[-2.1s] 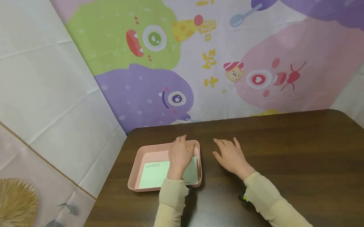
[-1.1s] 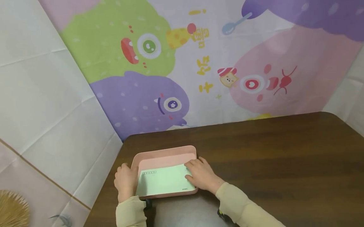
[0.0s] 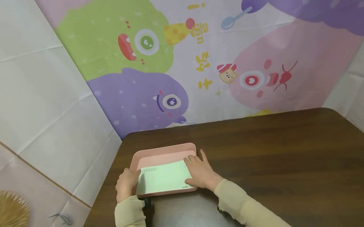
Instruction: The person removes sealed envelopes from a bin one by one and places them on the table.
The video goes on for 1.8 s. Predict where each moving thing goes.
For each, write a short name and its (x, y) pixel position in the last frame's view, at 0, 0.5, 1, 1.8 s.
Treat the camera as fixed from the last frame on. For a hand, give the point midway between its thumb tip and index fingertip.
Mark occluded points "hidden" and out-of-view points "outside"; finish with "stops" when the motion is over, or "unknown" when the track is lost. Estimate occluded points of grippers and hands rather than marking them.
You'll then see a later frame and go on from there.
pale green envelope: (165, 177) (165, 175) (165, 173) (174, 159)
right hand: (183, 167) (185, 159) (188, 157) (197, 149)

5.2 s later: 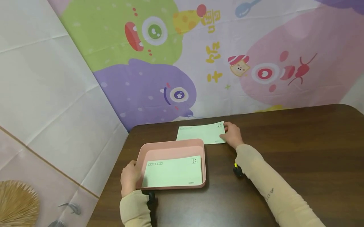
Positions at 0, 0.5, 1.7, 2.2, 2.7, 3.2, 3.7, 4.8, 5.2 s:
pale green envelope: (172, 172) (172, 172) (172, 172) (172, 172) (172, 172) (172, 172) (173, 171) (169, 169) (171, 163)
right hand: (219, 128) (218, 131) (208, 137) (193, 155) (189, 163) (194, 163) (194, 161) (195, 168) (195, 158)

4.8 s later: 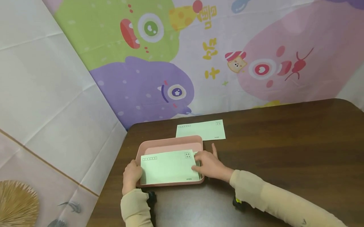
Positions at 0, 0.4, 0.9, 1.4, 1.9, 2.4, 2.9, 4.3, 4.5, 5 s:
pale green envelope: (168, 166) (170, 160) (175, 150) (194, 142) (214, 134) (231, 124) (243, 123) (252, 123) (251, 123) (250, 126)
right hand: (193, 164) (194, 155) (202, 145) (215, 132) (234, 126) (253, 120) (264, 122) (274, 120) (273, 120) (271, 122)

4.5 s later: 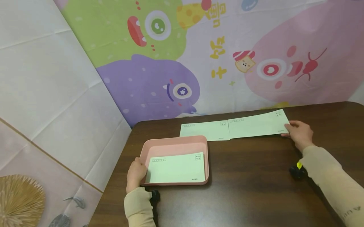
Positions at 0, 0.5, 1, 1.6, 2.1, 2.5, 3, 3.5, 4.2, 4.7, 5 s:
right hand: (280, 122) (278, 124) (278, 126) (278, 127) (277, 127) (274, 127) (256, 128) (227, 136) (203, 148) (196, 158) (197, 158)

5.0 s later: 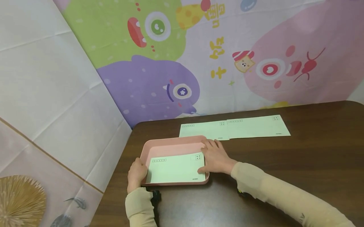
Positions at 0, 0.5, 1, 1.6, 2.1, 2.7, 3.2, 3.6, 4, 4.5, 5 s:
pale green envelope: (176, 168) (176, 168) (176, 167) (176, 167) (174, 165) (175, 159) (179, 151) (194, 143) (209, 139) (221, 141) (239, 136)
right hand: (197, 158) (198, 159) (197, 156) (196, 155) (196, 153) (198, 150) (205, 142) (219, 134) (233, 131) (245, 129) (265, 127)

